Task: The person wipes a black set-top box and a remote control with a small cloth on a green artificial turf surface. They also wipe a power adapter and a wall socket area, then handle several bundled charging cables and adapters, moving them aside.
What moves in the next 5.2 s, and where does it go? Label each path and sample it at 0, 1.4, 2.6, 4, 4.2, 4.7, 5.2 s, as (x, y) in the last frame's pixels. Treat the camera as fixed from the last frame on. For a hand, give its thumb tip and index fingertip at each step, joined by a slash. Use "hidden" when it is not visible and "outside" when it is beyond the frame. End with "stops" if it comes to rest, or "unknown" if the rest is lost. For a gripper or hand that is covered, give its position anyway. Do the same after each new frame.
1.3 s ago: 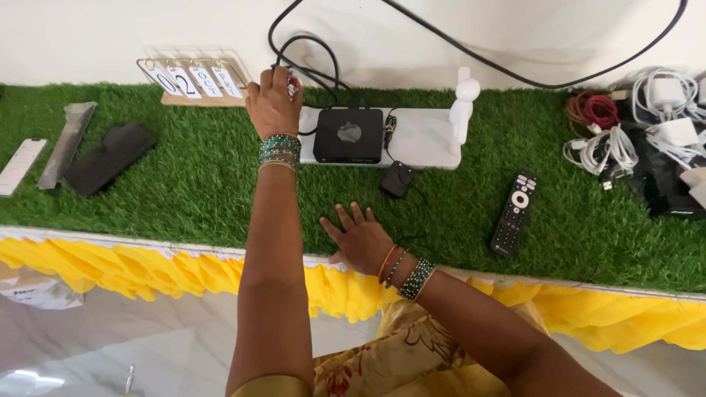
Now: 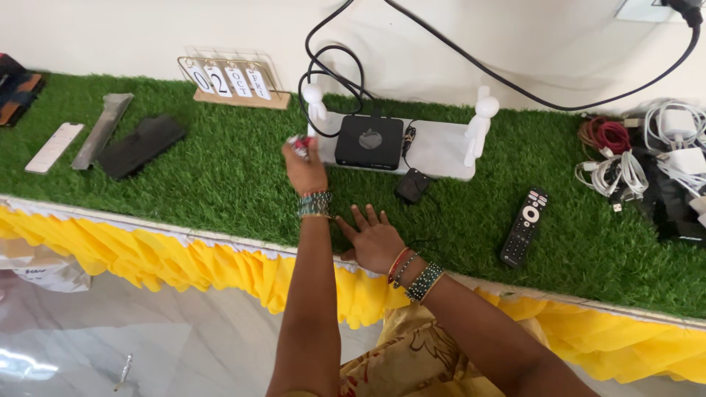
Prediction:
small patterned cloth: (299, 146) (330, 105) (328, 132) (326, 152) (340, 158) (460, 161) (377, 159)
left hand: (315, 139)/(292, 141) (338, 151)/(317, 134) (344, 155)/(323, 139) (342, 152)/(319, 144) (340, 153)/(325, 146) (331, 146)/(323, 154) (356, 179)/(343, 151)
right hand: (342, 259)/(338, 218) (344, 100)/(339, 94) (323, 141)/(332, 134) (328, 143)/(327, 140) (355, 141)/(339, 138) (485, 146)/(470, 135) (369, 169)/(366, 156)

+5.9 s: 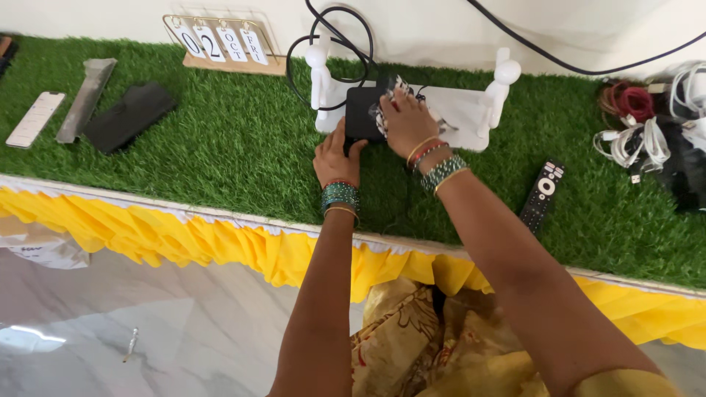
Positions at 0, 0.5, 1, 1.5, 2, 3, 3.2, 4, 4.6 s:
small patterned cloth: (395, 105) (357, 105) (384, 104) (351, 98) (386, 95) (442, 200) (439, 197) (504, 203) (452, 206)
black power adapter: (424, 150) (424, 150) (424, 150) (424, 150) (424, 150) (418, 160) (417, 161) (521, 165) (525, 167)
left hand: (363, 142)/(343, 116) (358, 141)/(340, 116) (362, 139)/(340, 113) (367, 139)/(351, 113) (367, 138)/(349, 118) (368, 138)/(350, 122) (368, 136)/(347, 123) (366, 133)/(345, 121) (339, 122)/(327, 120)
right hand: (390, 127)/(384, 99) (357, 115)/(347, 91) (380, 116)/(372, 94) (359, 102)/(350, 82) (388, 93)/(375, 85) (434, 178)/(421, 150) (433, 173)/(414, 148) (505, 173)/(533, 158) (410, 238)/(412, 203)

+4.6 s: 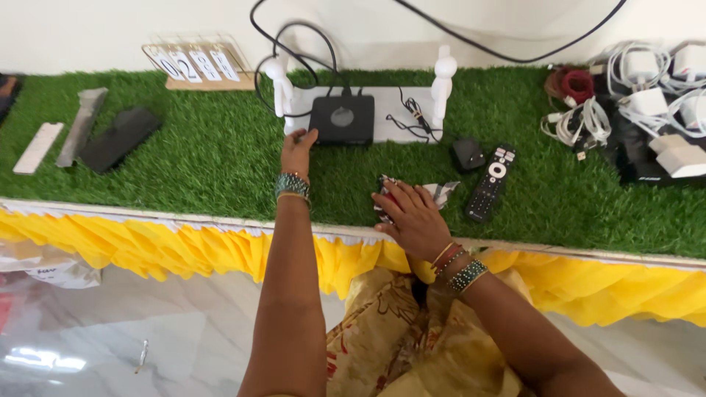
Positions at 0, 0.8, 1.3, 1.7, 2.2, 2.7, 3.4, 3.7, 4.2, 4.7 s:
small patterned cloth: (414, 195) (412, 195) (363, 154) (363, 134) (365, 138) (381, 159) (372, 109) (340, 100) (325, 110) (372, 100)
black set-top box: (342, 119) (323, 183) (330, 185) (330, 183) (336, 182) (336, 178) (329, 189) stops
left hand: (314, 131)/(305, 130) (295, 184)/(279, 173) (300, 171)/(299, 166) (302, 174)/(300, 166) (306, 172)/(304, 162) (303, 165)/(303, 161) (305, 151)/(300, 130) stops
right hand: (378, 227)/(377, 195) (404, 212)/(387, 197) (366, 164)/(360, 148) (375, 142)/(357, 144) (373, 150)/(355, 142) (392, 169)/(376, 161) (376, 113)/(363, 93) (350, 96)/(339, 96) (336, 113)/(326, 109) (371, 109)/(374, 105)

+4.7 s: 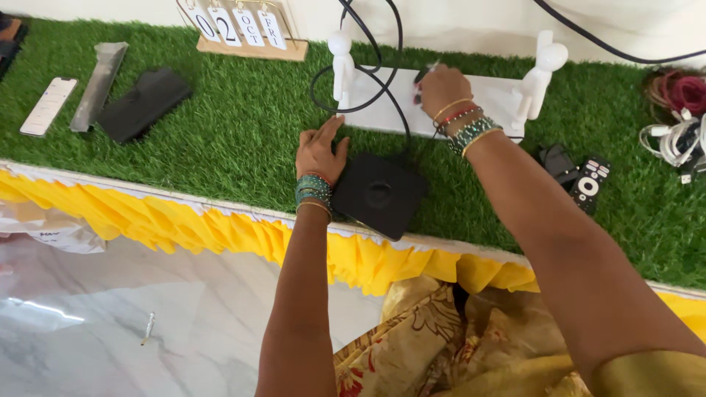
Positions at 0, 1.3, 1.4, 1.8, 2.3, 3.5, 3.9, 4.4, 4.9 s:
small patterned cloth: (425, 84) (411, 86) (416, 77) (473, 92) (411, 104) hidden (408, 97) (454, 173) (445, 199)
left hand: (344, 140)/(341, 115) (340, 141)/(339, 119) (340, 141)/(340, 119) (337, 138)/(338, 117) (336, 139)/(337, 116) (337, 139)/(338, 117) (336, 139)/(336, 117) (332, 148)/(320, 119) (381, 232)/(331, 172)
right hand: (422, 95)/(426, 90) (431, 99)/(394, 86) (444, 98)/(409, 80) (480, 107)/(470, 101) (418, 111)/(424, 115) (453, 87)/(465, 95) (412, 93)/(402, 100) (431, 214)/(433, 185) (440, 192)/(446, 208)

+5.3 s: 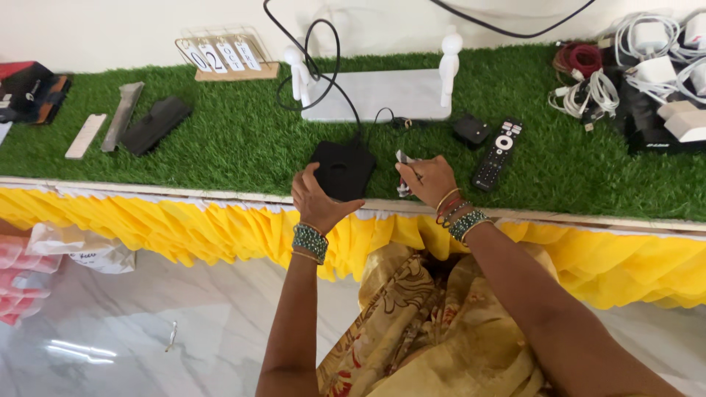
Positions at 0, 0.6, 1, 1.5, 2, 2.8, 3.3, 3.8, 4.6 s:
small patterned cloth: (405, 174) (396, 186) (397, 185) (395, 180) (393, 175) stops
black set-top box: (342, 170) (359, 128) (363, 110) (364, 97) (360, 99) (368, 98) stops
left hand: (360, 203)/(314, 164) (378, 154)/(333, 138) (383, 133)/(338, 122) (388, 123)/(343, 111) (379, 133)/(323, 109) (355, 132)/(331, 111) (354, 125)/(336, 109) (357, 124)/(332, 112) (351, 120)/(332, 112)
right hand: (398, 169)/(406, 182) (389, 176)/(389, 154) (390, 171)/(389, 142) (390, 167)/(388, 145) (388, 159)/(385, 133) (390, 150)/(400, 115) (394, 157)/(400, 117) (392, 159)/(396, 117) (391, 150)/(391, 145)

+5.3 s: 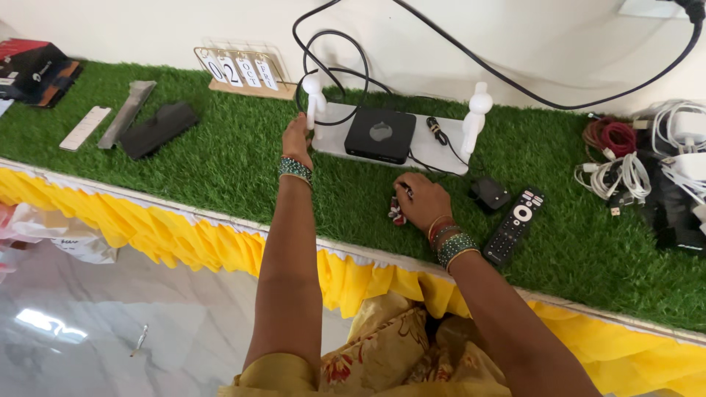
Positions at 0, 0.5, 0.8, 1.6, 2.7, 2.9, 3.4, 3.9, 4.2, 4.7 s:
small patterned cloth: (398, 206) (399, 205) (399, 204) (400, 201) (401, 205) (400, 203) (400, 221) (553, 269) stops
black power adapter: (490, 193) (490, 193) (490, 193) (490, 193) (490, 193) (490, 193) (490, 193) (490, 193) (480, 195) (462, 198)
left hand: (300, 117)/(306, 116) (293, 127)/(299, 131) (306, 129)/(294, 118) (356, 156)/(343, 133) (365, 137)/(353, 116) (384, 184)/(366, 158) (384, 195)/(378, 181) (409, 214)/(407, 220) (504, 206)/(486, 177) (465, 209)/(448, 176)
right hand: (398, 188)/(398, 184) (400, 186)/(400, 182) (400, 184)/(400, 179) (400, 186)/(410, 149) (401, 184)/(411, 150) (401, 185)/(409, 154) (405, 213)/(410, 207) (566, 257)/(579, 271) (568, 257)/(577, 265) (564, 258)/(572, 265)

